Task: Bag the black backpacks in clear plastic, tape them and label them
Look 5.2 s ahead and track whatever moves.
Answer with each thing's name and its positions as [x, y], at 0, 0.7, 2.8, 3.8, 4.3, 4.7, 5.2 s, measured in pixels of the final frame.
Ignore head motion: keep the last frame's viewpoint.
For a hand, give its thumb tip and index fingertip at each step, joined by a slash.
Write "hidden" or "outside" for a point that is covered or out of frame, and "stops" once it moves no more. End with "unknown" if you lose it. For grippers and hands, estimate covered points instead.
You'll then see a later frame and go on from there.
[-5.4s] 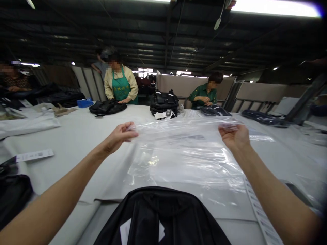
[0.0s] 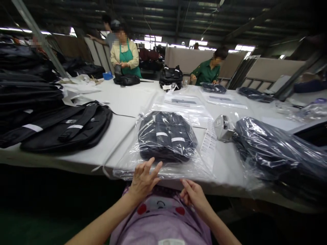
left hand: [157, 176]/[160, 165] [156, 173]/[160, 162] [161, 173]/[163, 165] [160, 164]/[169, 161] [160, 165]/[167, 167] stops
right hand: [183, 181]/[179, 182] [173, 190]/[162, 184] [188, 184]/[179, 178] [182, 163]/[176, 160] [183, 163]/[180, 164] [184, 174]/[179, 166] [187, 171]/[184, 171]

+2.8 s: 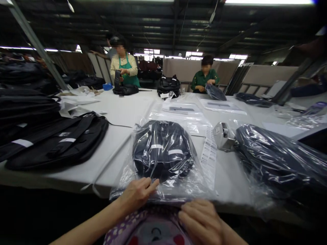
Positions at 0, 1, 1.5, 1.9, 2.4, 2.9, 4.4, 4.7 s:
clear plastic bag: [163, 158] [162, 150] [162, 149] [162, 150] [162, 149] [162, 148] [162, 143] [163, 144]
left hand: [155, 192]/[159, 183] [156, 179]/[166, 176] [156, 182]/[164, 183] [155, 183]/[165, 179] [157, 183]/[163, 181] [160, 191]/[166, 175] [159, 158]/[160, 162] [159, 160]/[166, 156]
right hand: [185, 209]/[174, 201] [180, 178]/[174, 175] [181, 178]/[178, 180] [182, 192]/[176, 181] [186, 187]/[182, 187] [183, 176]/[178, 175] [179, 155]/[180, 161] [179, 154]/[180, 160]

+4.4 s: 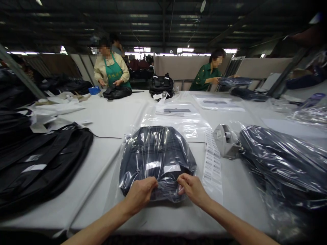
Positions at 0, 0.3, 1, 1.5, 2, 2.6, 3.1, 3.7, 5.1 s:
black backpack: [157, 161] [157, 161] [157, 160] [157, 159] [157, 159] [156, 160] [155, 160] [157, 160] [150, 157]
left hand: [154, 184]/[155, 190] [154, 186]/[162, 179] [153, 189]/[157, 191] [153, 188]/[172, 182] [150, 186]/[171, 181] [150, 187]/[170, 180] [152, 186]/[170, 180] [156, 187]/[158, 181] [147, 225]/[149, 218]
right hand: [179, 177]/[180, 184] [179, 175]/[180, 182] [181, 187]/[179, 193] [178, 174]/[184, 185] [200, 183]/[198, 186] [217, 163]/[217, 167] [198, 163]/[192, 169] [157, 194]/[154, 179] [154, 179]/[156, 183]

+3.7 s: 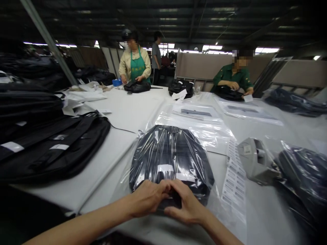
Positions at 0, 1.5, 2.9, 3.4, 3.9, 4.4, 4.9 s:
clear plastic bag: [170, 167] [166, 167] [164, 163] stops
piece of clear tape: hidden hidden hidden [264, 159] [259, 181] [204, 192] [181, 186]
left hand: [166, 196]/[168, 190] [152, 241]/[154, 231] unknown
right hand: [167, 206]/[164, 187] [165, 186]/[165, 191] [257, 161]/[265, 161] [265, 158]/[266, 166] [263, 176]/[262, 183] [211, 193]/[208, 199] [188, 190]/[189, 194]

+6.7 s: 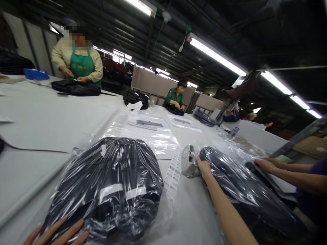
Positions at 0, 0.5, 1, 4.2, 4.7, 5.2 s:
black backpack: [110, 191] [110, 191] [110, 191] [99, 205] [103, 193] [107, 182]
clear plastic bag: [110, 191] [110, 191] [110, 191] [99, 205] [103, 193] [107, 182]

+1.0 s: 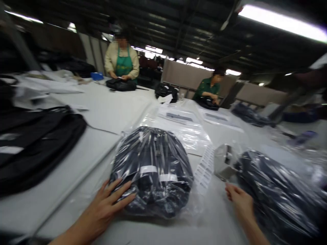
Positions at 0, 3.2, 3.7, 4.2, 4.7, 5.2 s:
black backpack: [151, 171] [138, 180] [140, 170] [143, 162] stops
clear plastic bag: [151, 173] [138, 180] [140, 170] [143, 162] stops
strip of barcode labels: [205, 169] [205, 169] [205, 169] [205, 169] [206, 165] [210, 165]
left hand: [116, 204]/[132, 199] [202, 205]/[199, 186] unknown

